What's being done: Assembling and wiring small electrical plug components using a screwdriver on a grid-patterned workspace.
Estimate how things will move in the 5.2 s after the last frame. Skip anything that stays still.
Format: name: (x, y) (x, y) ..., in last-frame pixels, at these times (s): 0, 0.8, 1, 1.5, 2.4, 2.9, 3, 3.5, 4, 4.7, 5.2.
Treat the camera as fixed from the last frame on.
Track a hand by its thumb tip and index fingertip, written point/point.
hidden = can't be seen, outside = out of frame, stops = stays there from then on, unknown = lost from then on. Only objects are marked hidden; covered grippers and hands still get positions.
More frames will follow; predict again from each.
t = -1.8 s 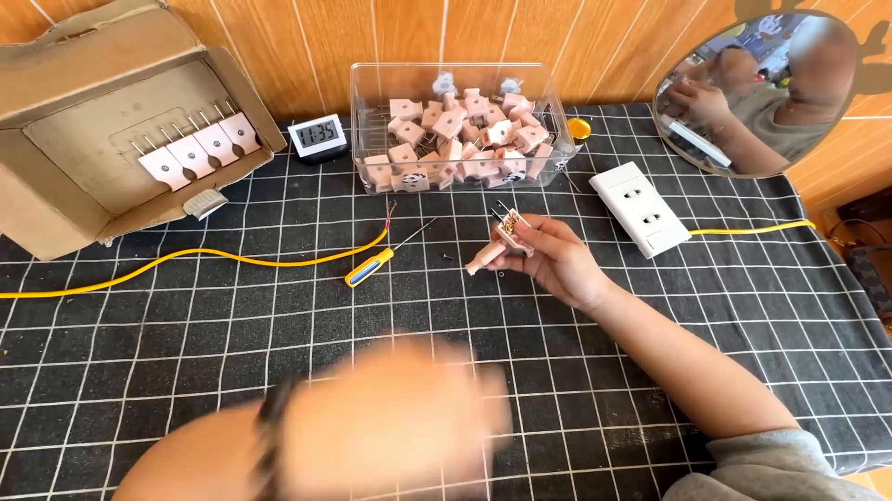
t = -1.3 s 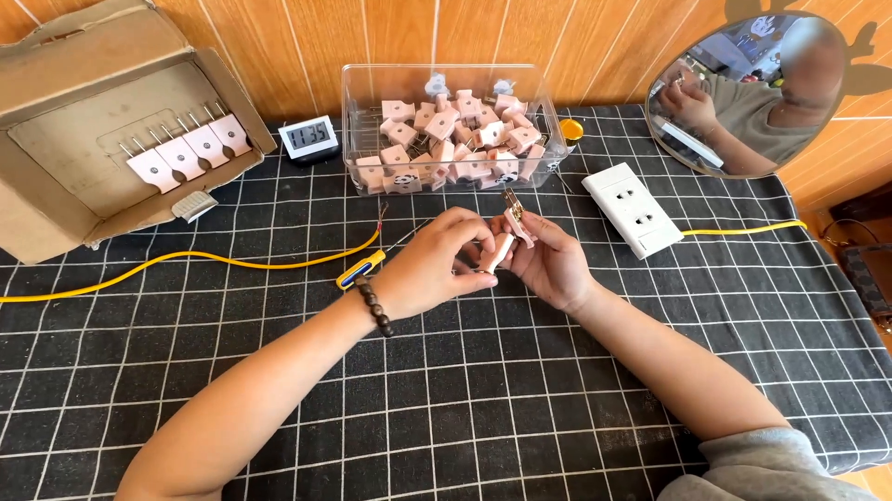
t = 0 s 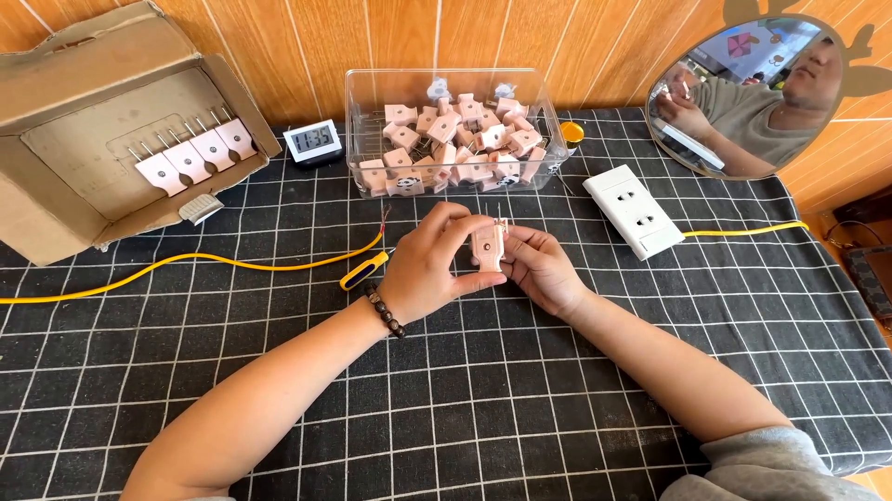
pink plug cover: (486, 248) (487, 251) (486, 249) (486, 248) (482, 246) (482, 246) (482, 247) (482, 246) (482, 247) (501, 240) (505, 236)
left hand: (502, 277)/(490, 220) (494, 273)/(494, 227) (494, 271)/(492, 225) (494, 271)/(492, 224) (491, 270)/(487, 225) (491, 269)/(486, 226) (490, 267)/(487, 226) (487, 266)/(485, 223) (488, 267)/(484, 225) (498, 256)/(488, 229) (449, 283)/(445, 279)

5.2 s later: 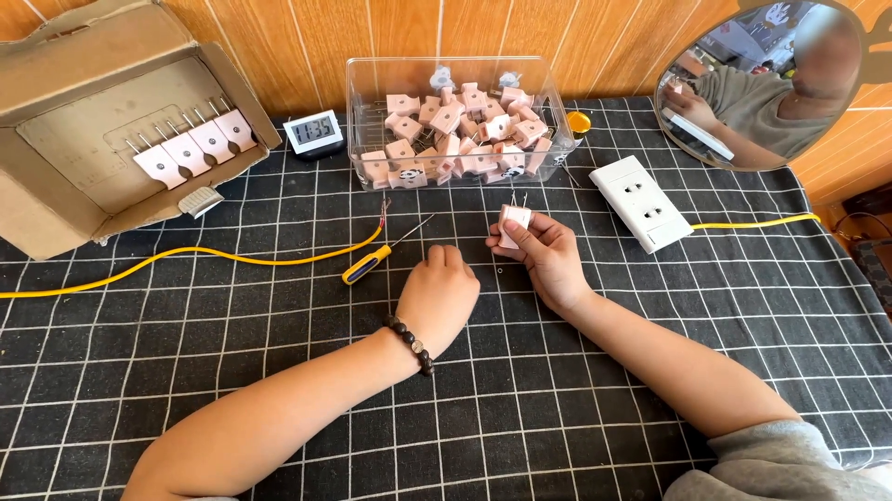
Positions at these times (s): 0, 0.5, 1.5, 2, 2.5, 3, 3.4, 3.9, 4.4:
pink plug body with metal prongs: (514, 225) (511, 227) (496, 225) (493, 227) (476, 222) (480, 227) (494, 239) (489, 234) (499, 234)
pink plug cover: (511, 225) (509, 227) (491, 225) (489, 227) (473, 222) (477, 227) (491, 239) (488, 233) (498, 234)
left hand: (455, 273)/(450, 270) (454, 264)/(457, 263) (477, 233)/(487, 226) (489, 239)/(473, 201) (481, 221)/(478, 213) (484, 227)/(482, 215) (499, 243)/(500, 219) (495, 239)/(492, 215) (380, 268)/(367, 252)
right hand: (506, 220)/(499, 219) (502, 221)/(495, 219) (492, 242)/(488, 218) (492, 247)/(491, 216) (508, 262)/(504, 244) (506, 261)/(507, 260) (502, 236)/(490, 237) (493, 250)/(489, 235) (497, 242)/(493, 237)

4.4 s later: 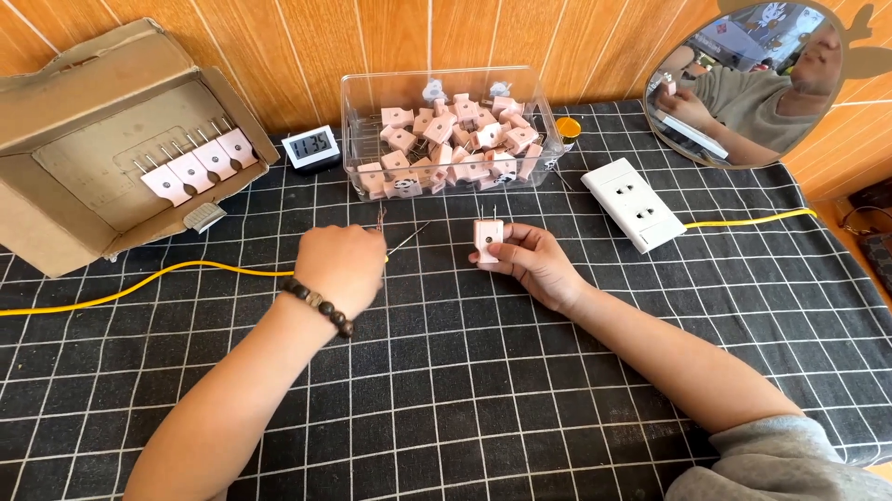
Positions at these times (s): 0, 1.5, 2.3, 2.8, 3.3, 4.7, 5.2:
yellow and blue screwdriver: (389, 253) (437, 230) (431, 242) (433, 239) (429, 236) hidden (455, 240)
left hand: (374, 278)/(361, 263) (434, 232)/(449, 223) (450, 226)/(438, 238) (446, 217)/(438, 236) (450, 226)/(445, 240) (471, 258)/(460, 247) (463, 253)/(462, 249)
right hand: (487, 249)/(484, 244) (489, 238)/(491, 229) (490, 237)/(494, 228) (489, 239)/(497, 232) stops

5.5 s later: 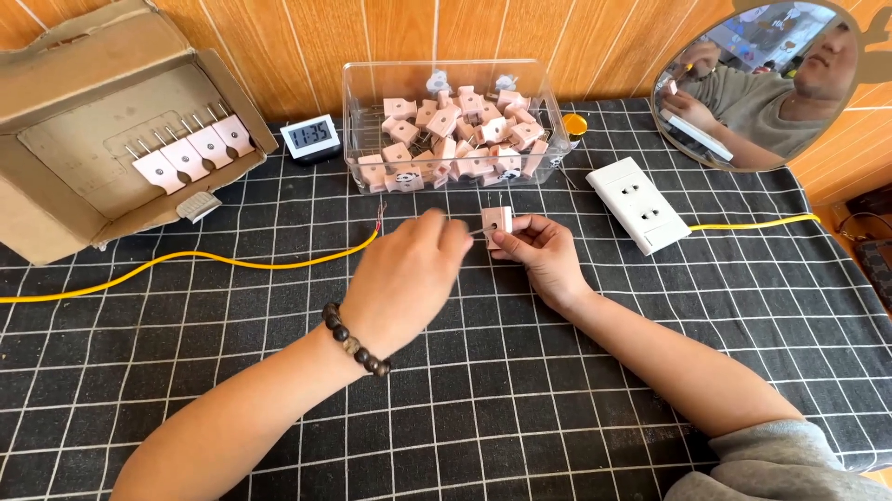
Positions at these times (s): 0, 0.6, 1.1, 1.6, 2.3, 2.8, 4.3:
yellow and blue screwdriver: (467, 235) (451, 234) (455, 230) (448, 223) (453, 230) (469, 231) (438, 232)
left hand: (465, 246)/(453, 239) (467, 236)/(438, 222) (450, 235)/(433, 236) (455, 233)/(455, 218) (462, 241)/(469, 217) (451, 250)/(465, 235) (439, 242)/(440, 222)

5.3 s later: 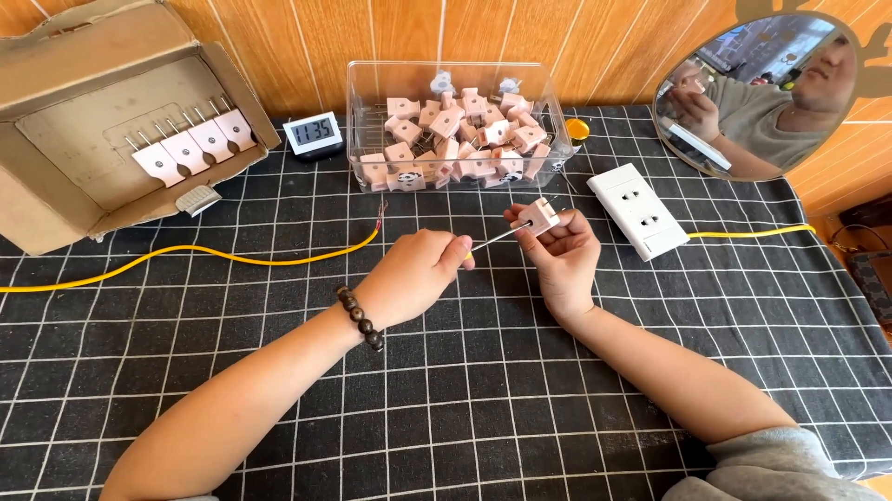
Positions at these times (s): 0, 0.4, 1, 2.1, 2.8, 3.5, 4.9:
pink plug body with metal prongs: (538, 218) (537, 218) (537, 219) (535, 205) hidden hidden (135, 182)
pink plug cover: (532, 221) (531, 220) (533, 222) (533, 208) hidden hidden (135, 182)
yellow and blue screwdriver: (467, 253) (474, 247) (481, 248) (455, 240) (445, 248) stops
left hand: (466, 240)/(470, 269) (472, 246)/(476, 249) (472, 258)/(475, 247) (450, 251)/(449, 238) (157, 166)/(202, 174) (117, 182)/(95, 143) (380, 98)/(373, 100)
right hand: (513, 231)/(540, 226) (515, 232)/(540, 222) (524, 231)/(545, 221) (524, 215)/(535, 199) (479, 277)/(474, 248) (481, 271)/(475, 258) (477, 267)/(472, 258)

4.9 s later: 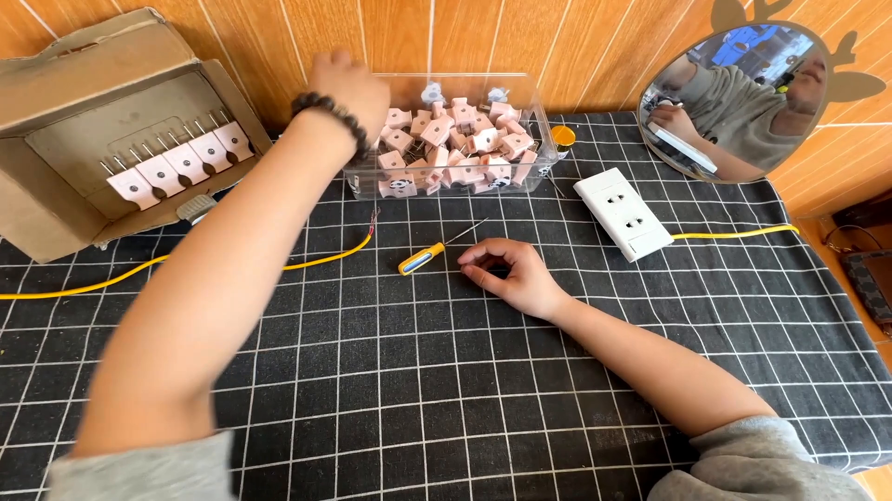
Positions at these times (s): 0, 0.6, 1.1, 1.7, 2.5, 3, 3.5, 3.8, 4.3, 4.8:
yellow and blue screwdriver: (435, 249) (437, 247) (421, 230) (418, 247) (420, 252) (422, 258) (425, 255) (421, 253) stops
pink two-prong plug: hidden (481, 230) (492, 231) (490, 229) (494, 228) (492, 229) (498, 232) stops
left hand: (371, 108)/(365, 110) (448, 255)/(442, 218) (413, 235)/(416, 213) (414, 256)/(422, 240) (408, 259)/(424, 252) (406, 267)/(432, 260) (411, 267)/(429, 250) (408, 261)/(426, 240) (399, 245)/(416, 235) (406, 250)/(420, 235)
right hand: (466, 268)/(461, 260) (489, 237)/(469, 241) (512, 221)/(480, 238) (504, 230)/(481, 217) (510, 228)/(482, 222) (508, 232)/(485, 220) (503, 237)/(493, 223) (503, 236)/(495, 223) (499, 246)/(491, 229) (500, 246)/(495, 229)

